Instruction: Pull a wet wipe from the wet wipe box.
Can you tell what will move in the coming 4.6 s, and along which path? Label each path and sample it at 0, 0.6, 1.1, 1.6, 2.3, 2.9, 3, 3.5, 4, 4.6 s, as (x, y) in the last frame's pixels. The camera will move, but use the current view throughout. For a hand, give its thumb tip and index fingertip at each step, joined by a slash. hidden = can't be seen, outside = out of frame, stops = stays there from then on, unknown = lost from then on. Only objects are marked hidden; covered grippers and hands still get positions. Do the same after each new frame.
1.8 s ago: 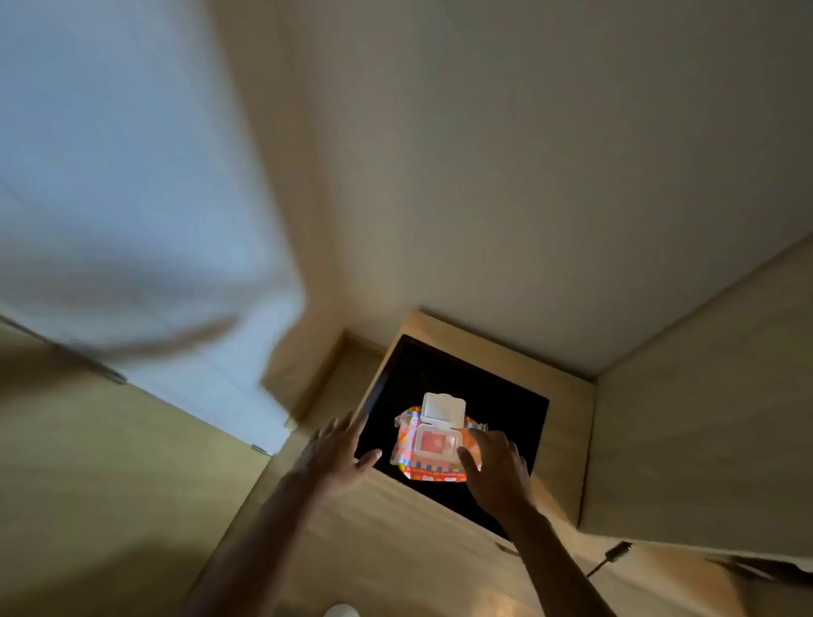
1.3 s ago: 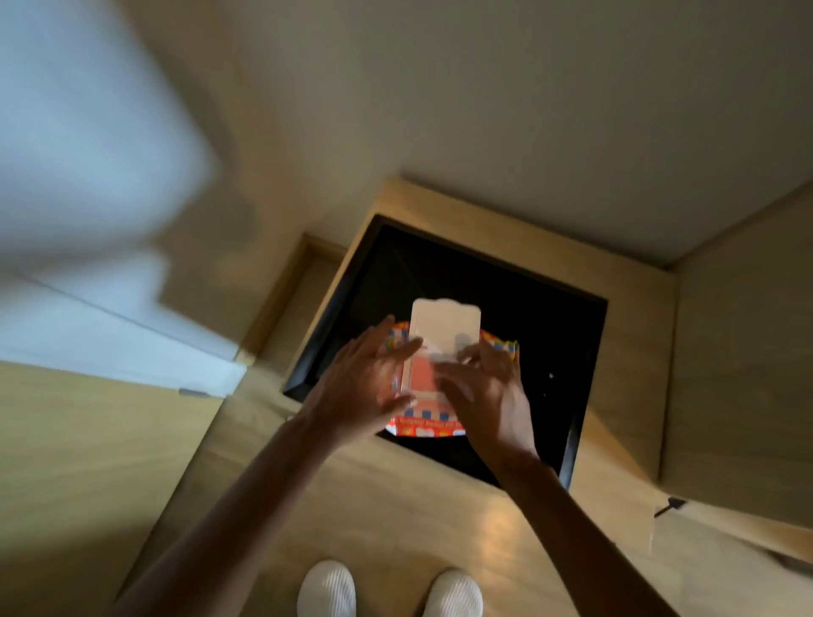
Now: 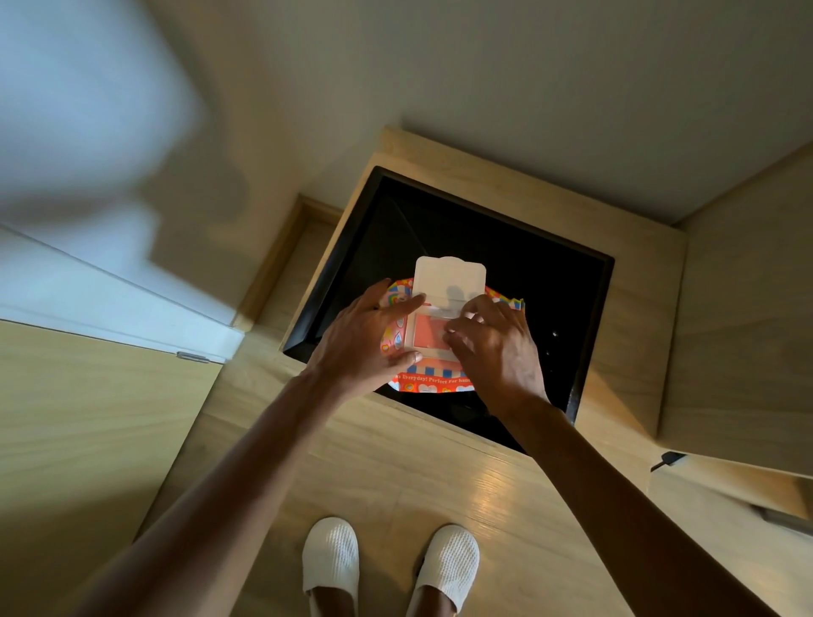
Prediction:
right hand: (451, 343)/(459, 335) (442, 355)/(456, 332) (452, 340)/(464, 328) (447, 359)/(462, 335) (446, 354)/(455, 330) (451, 348)/(461, 335) (449, 349)/(461, 338) (459, 342)/(471, 335) (454, 340)/(465, 338) (464, 326)/(462, 328)

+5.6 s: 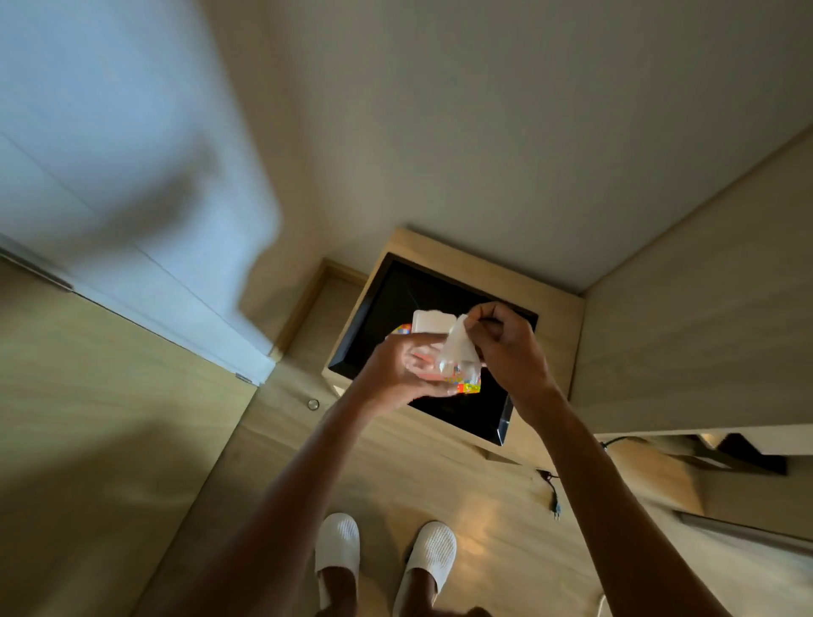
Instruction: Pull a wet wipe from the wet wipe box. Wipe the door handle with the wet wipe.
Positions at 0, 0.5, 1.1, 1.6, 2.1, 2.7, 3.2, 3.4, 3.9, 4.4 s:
white wet wipe: (457, 346) (466, 378) outside hidden hidden hidden hidden hidden hidden hidden
left hand: (454, 391)/(447, 343) (411, 361)/(404, 360) unknown
right hand: (471, 322)/(465, 323) (498, 316)/(473, 326) (147, 615)/(240, 565) unknown

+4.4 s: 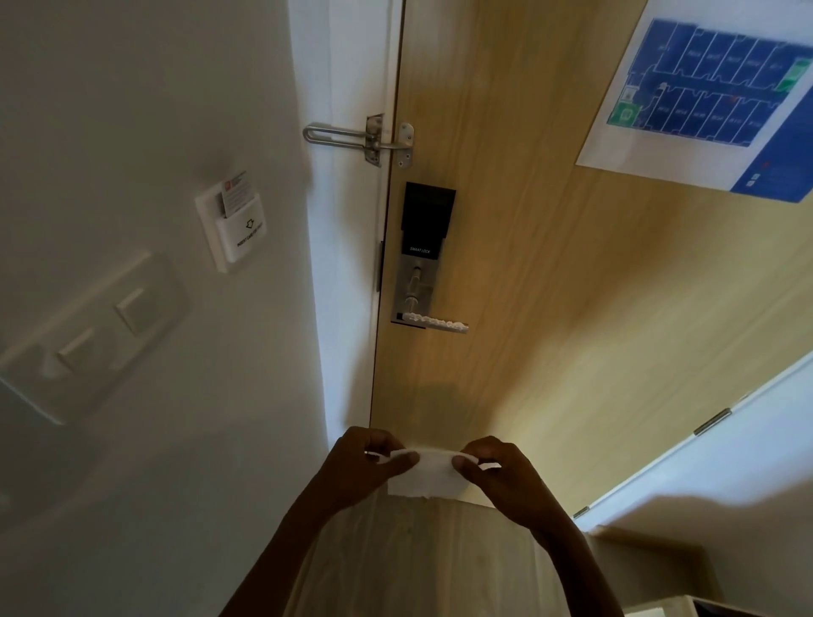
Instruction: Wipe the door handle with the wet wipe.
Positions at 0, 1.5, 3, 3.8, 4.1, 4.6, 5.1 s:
white wet wipe: (431, 473) (480, 309) (468, 317) (454, 322) (453, 314) (439, 325) (438, 327)
left hand: (414, 455)/(407, 459) (397, 316)/(402, 312) (403, 298)/(409, 316) (401, 300)/(406, 320) (405, 297)/(406, 317) stops
right hand: (455, 458)/(454, 465) (481, 314)/(471, 296) (480, 297)/(476, 307) (453, 323)/(451, 313) (458, 305)/(451, 306) (440, 334)/(439, 314) (442, 339)/(441, 314)

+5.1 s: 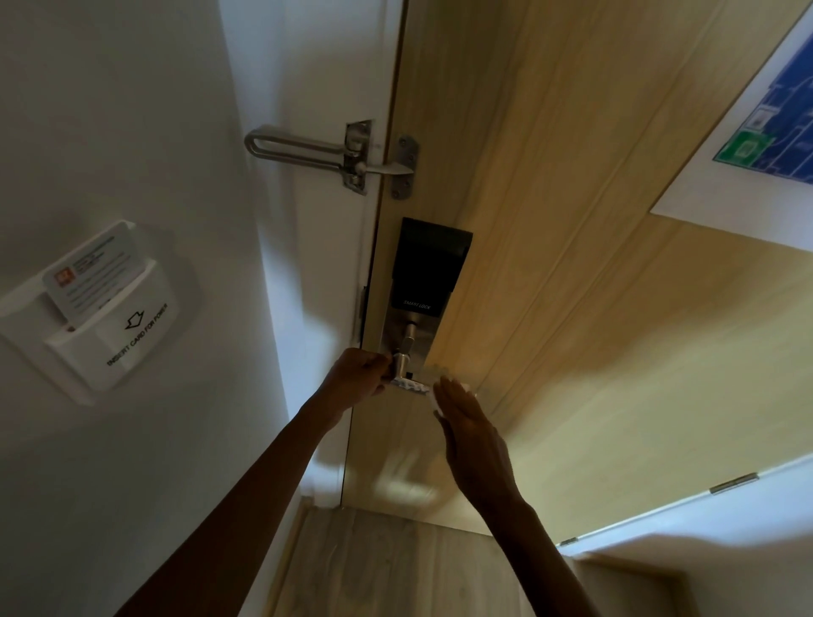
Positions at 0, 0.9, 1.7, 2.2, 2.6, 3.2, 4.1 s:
white wet wipe: (436, 399) (443, 398) (469, 410) (446, 394) (404, 371) (402, 371) hidden
left hand: (390, 355)/(395, 373) (390, 355)/(398, 371) (392, 353)/(399, 372) (391, 354)/(398, 371) (367, 338)/(392, 363) (365, 335)/(391, 362) (369, 330)/(401, 363)
right hand: (441, 417)/(440, 382) (447, 412)/(445, 385) (482, 404)/(473, 389) (442, 391)/(438, 378) (404, 400)/(402, 374) (398, 413)/(408, 372) (388, 417)/(415, 372)

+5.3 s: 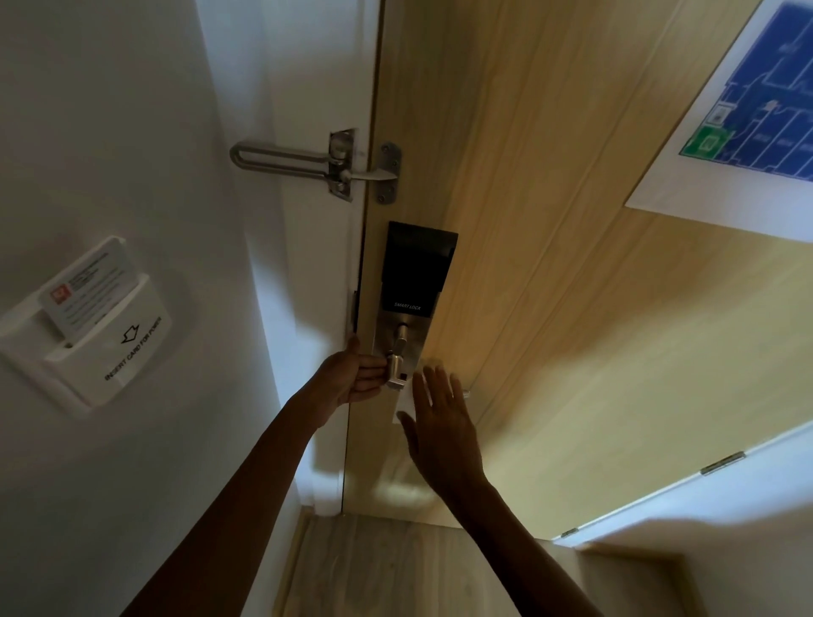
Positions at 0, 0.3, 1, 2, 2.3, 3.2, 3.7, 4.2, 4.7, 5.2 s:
white wet wipe: (403, 405) (409, 397) (450, 403) (431, 398) (430, 395) (395, 396) (394, 394) (410, 388) (451, 375) (441, 410)
right hand: (404, 416)/(422, 374) (420, 408)/(424, 371) (458, 417)/(460, 379) (437, 409)/(431, 387) (436, 410)/(427, 386) (386, 425)/(408, 377) (387, 415)/(405, 372) (425, 400)/(410, 379) (463, 375)/(452, 370) (432, 391)/(427, 385)

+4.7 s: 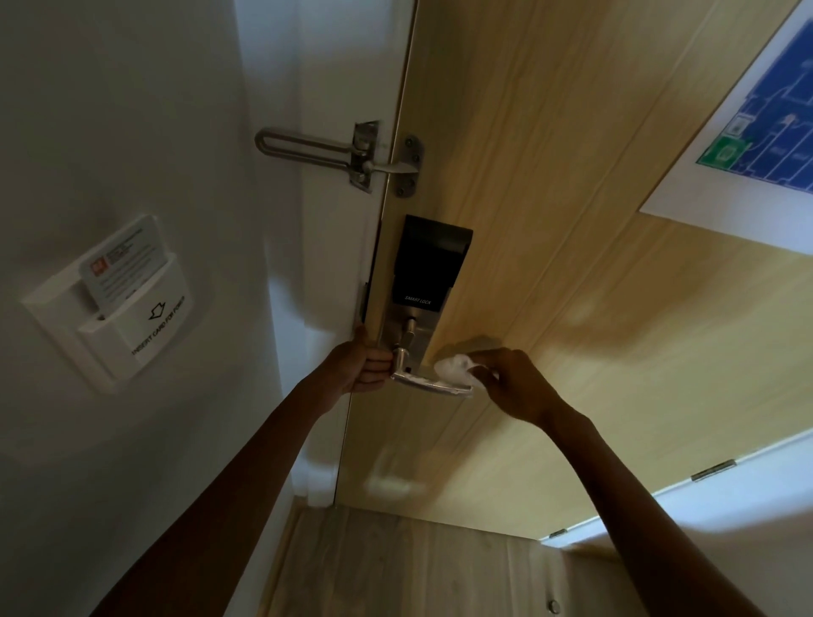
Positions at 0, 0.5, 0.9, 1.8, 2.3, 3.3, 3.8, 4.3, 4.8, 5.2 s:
white wet wipe: (456, 370) (444, 404) (457, 405) (464, 406) (492, 405) (425, 370) (392, 375) (396, 371) (400, 377) (440, 388)
right hand: (468, 371)/(457, 365) (437, 385)/(432, 379) (447, 394)/(452, 404) (481, 396)/(475, 385) (512, 396)/(505, 391) (433, 369)/(426, 360) (392, 386)/(395, 367) (384, 384)/(401, 374) (414, 397)/(417, 380) (450, 397)/(450, 387)

